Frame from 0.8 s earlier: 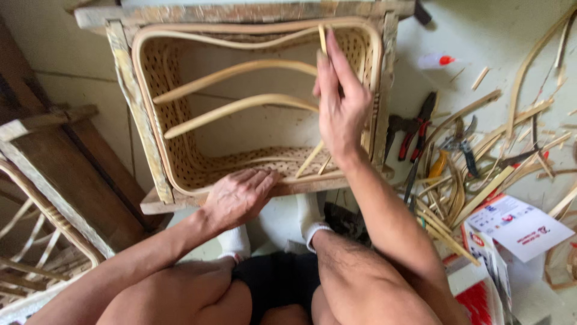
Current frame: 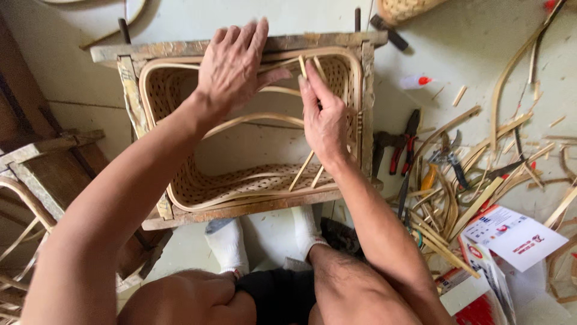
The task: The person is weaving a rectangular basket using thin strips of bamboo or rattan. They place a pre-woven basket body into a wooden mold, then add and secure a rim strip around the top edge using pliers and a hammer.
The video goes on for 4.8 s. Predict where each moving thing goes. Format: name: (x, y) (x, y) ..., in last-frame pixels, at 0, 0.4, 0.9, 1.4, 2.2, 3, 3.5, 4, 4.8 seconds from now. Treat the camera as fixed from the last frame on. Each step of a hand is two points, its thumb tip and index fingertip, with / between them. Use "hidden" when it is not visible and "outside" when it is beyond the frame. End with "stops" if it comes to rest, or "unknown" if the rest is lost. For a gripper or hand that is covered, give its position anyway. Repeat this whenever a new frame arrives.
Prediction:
bent rattan strip: (317, 125) (313, 120) (304, 119) (308, 122) stops
hammer: (382, 149) (382, 149) (382, 149) (382, 149) (449, 153) (352, 44) (324, 62) (401, 182) (389, 195)
left hand: (289, 79)/(258, 19) (288, 59)/(259, 24) (285, 63)/(259, 32) (283, 64)/(264, 17) (280, 64)/(266, 11) (280, 65)/(259, 22) (271, 62)/(242, 28) (280, 90)/(258, 36) (202, 152)/(212, 141)
right hand: (304, 84)/(309, 62) (299, 80)/(301, 62) (294, 89)/(299, 70) (402, 174)/(402, 171) (439, 156)/(429, 145) (353, 63)/(348, 53) (326, 61)/(325, 48) (400, 189)/(395, 183) (380, 191)/(387, 186)

